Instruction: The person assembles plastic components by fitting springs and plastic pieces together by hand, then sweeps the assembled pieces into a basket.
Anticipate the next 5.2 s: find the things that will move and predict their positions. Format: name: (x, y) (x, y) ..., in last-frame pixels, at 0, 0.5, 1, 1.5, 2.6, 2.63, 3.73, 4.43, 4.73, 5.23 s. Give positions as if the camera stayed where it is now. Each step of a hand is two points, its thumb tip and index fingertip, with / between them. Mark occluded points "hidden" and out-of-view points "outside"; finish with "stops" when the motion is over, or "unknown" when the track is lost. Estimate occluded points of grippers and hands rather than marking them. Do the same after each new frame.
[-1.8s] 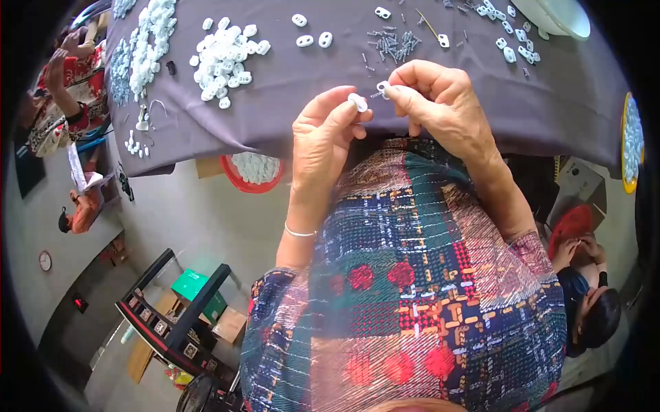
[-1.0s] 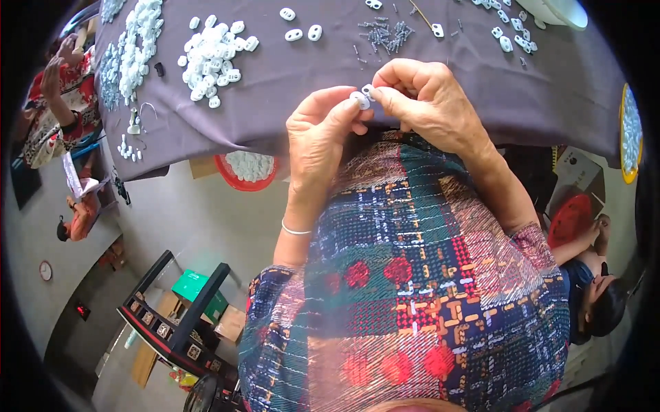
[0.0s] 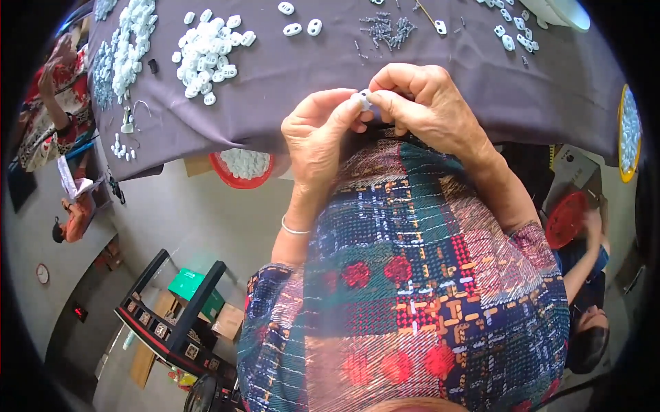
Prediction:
white oval two-hole plastic housing: (362, 102) (361, 98) (364, 94) (363, 94) (361, 95) (361, 95) (360, 92) (358, 90) (348, 86) (333, 77)
white plastic insert with spring: (366, 95) (365, 92) (368, 87) (367, 87) (364, 89) (364, 90) (364, 85) (367, 84) (371, 77) (372, 74)
left hand: (355, 100)/(353, 91) (355, 98)/(353, 89) (359, 93)/(356, 86) (359, 93)/(356, 86) (353, 96)/(350, 86) (354, 96)/(352, 87) (346, 89)/(350, 82) (349, 89)/(352, 78) (341, 85)/(342, 75) (336, 91)/(334, 80)
right hand: (372, 94)/(372, 95) (371, 94)/(369, 97) (374, 88)/(373, 90) (372, 86)/(369, 91) (372, 87)/(369, 89) (371, 87)/(369, 89) (369, 84)/(369, 89) (368, 85)/(370, 92) (374, 77)/(376, 84) (373, 75)/(375, 84)

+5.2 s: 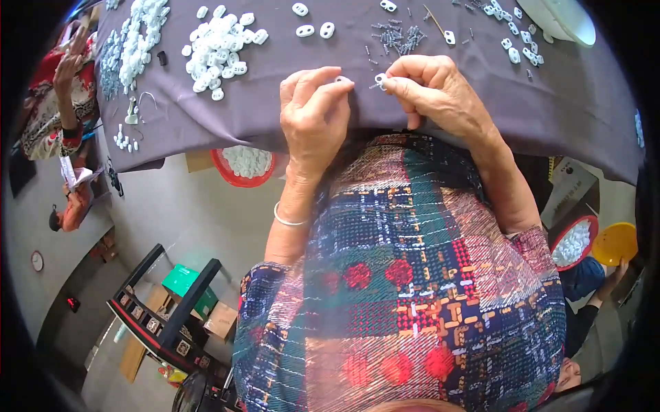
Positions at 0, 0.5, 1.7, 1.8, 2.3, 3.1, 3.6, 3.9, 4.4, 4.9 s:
white oval two-hole plastic housing: (342, 80) (341, 80) (363, 71) (365, 65) (365, 65) (364, 65) (353, 75) (363, 89) (363, 94) (370, 99)
white plastic insert with spring: (382, 80) (383, 84) (389, 73) (387, 74) (384, 80) (400, 70) (401, 69) (393, 81) (382, 86) (379, 94)
left hand: (344, 95)/(344, 84) (344, 86)/(332, 80) (353, 81)/(344, 71) (360, 84)/(355, 73) (375, 85)/(374, 82) (364, 72)/(347, 62) (341, 72)/(339, 65) (352, 90)/(355, 76) (351, 96)/(354, 83) (355, 99)/(361, 89)
right hand: (382, 82)/(384, 90) (384, 86)/(387, 93) (395, 75)/(388, 83) (395, 75)/(388, 84) (389, 81)/(384, 86) (405, 71)/(399, 79) (404, 72)/(400, 81) (398, 85)/(393, 89) (388, 88)/(386, 90) (388, 94)/(385, 97)

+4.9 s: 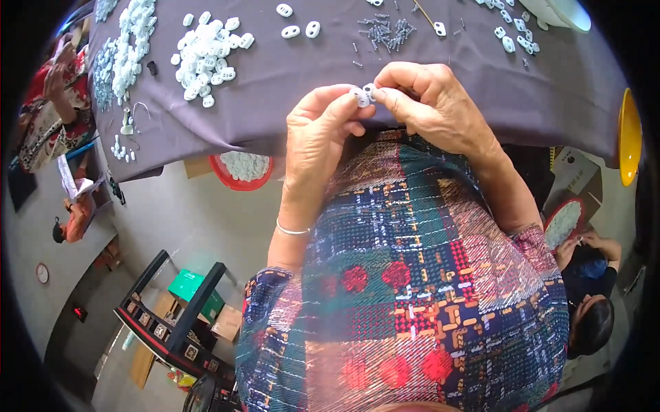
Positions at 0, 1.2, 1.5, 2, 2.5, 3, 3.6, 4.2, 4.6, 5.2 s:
white oval two-hole plastic housing: (360, 97) (366, 96) (357, 87) (362, 86) (367, 91) (365, 96) (359, 98) (360, 96) (362, 94) (304, 66)
left hand: (345, 98)/(351, 87) (356, 94)/(357, 88) (346, 88)/(349, 80) (341, 87)/(348, 80) (348, 88)/(358, 86) (356, 97)/(365, 97) (348, 98)/(358, 95) (349, 99)/(357, 97) (345, 94)/(357, 94) (301, 68)/(304, 68)
right hand: (378, 91)/(376, 94) (371, 93)/(373, 100) (364, 86)/(367, 89) (370, 98)/(382, 85) (369, 99)/(388, 92) (371, 104)/(384, 99) (366, 110)/(376, 103) (365, 113)/(373, 107) (364, 103)/(368, 91) (371, 92)/(362, 63)

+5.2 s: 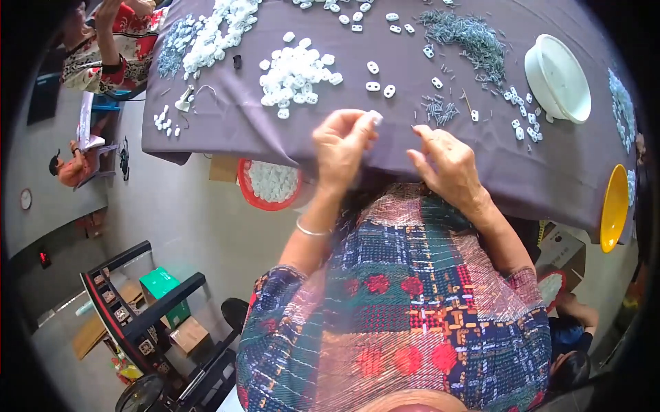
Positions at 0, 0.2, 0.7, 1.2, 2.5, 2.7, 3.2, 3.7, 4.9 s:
white oval two-hole plastic housing: (374, 117) (355, 98) (386, 112) (392, 116) (397, 129) (410, 146) (403, 148) (390, 134) hidden
left hand: (372, 118)/(372, 119) (347, 97)/(350, 98) (376, 108)/(380, 109) (378, 113)/(384, 116) (397, 132)/(398, 139) (403, 143)/(401, 153) (396, 145)/(397, 158) (377, 133)/(387, 134) (292, 74)/(285, 68)
right hand: (415, 152)/(417, 129) (435, 142)/(437, 122) (392, 108)/(389, 105) (400, 108)/(393, 108) (405, 126)/(402, 127) (412, 137)/(414, 142) (405, 136)/(410, 145) (390, 156)/(392, 120) (421, 135)/(418, 114)

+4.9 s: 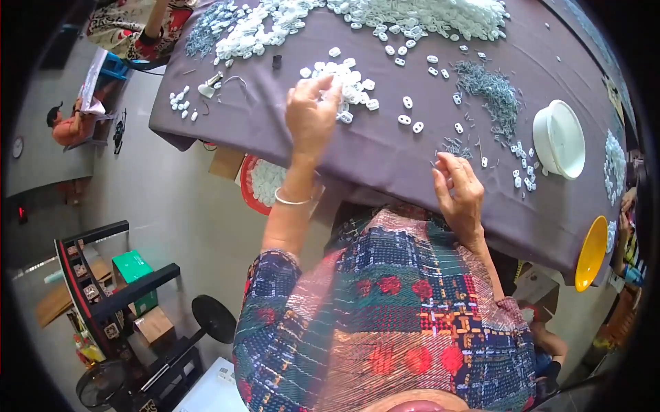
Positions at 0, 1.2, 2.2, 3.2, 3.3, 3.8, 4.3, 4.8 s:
small white two-hole plastic insert: (459, 128) (459, 128) hidden (450, 168) (447, 169) (444, 176) (444, 178) (439, 181)
left hand: (334, 89)/(329, 81) (397, 126)/(395, 115) (410, 129)/(409, 123) (425, 163)/(424, 161) (426, 166)/(427, 164) (431, 177)/(430, 165) (432, 179)/(432, 165) (433, 184)/(429, 168)
right hand: (439, 172)/(441, 153) (476, 164)/(480, 156) (449, 126)/(454, 123) (455, 169)/(449, 166) (452, 169)/(446, 167) (451, 177)/(442, 177) (449, 179)/(443, 178) (443, 182)/(439, 181)

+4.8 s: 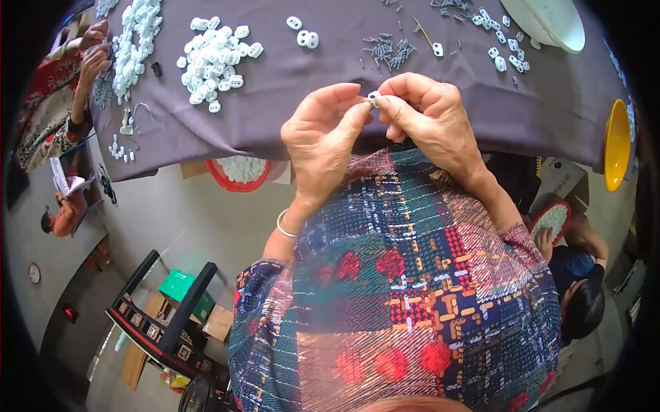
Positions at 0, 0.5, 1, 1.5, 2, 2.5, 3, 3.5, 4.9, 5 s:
left hand: (367, 107)/(355, 87) (361, 103)/(352, 85) (362, 103)/(354, 86) (355, 100)/(355, 88) (357, 103)/(353, 89) (356, 103)/(352, 91) (349, 94)/(355, 90) (348, 96)/(346, 94) (364, 103)/(353, 88) (364, 102)/(354, 88)

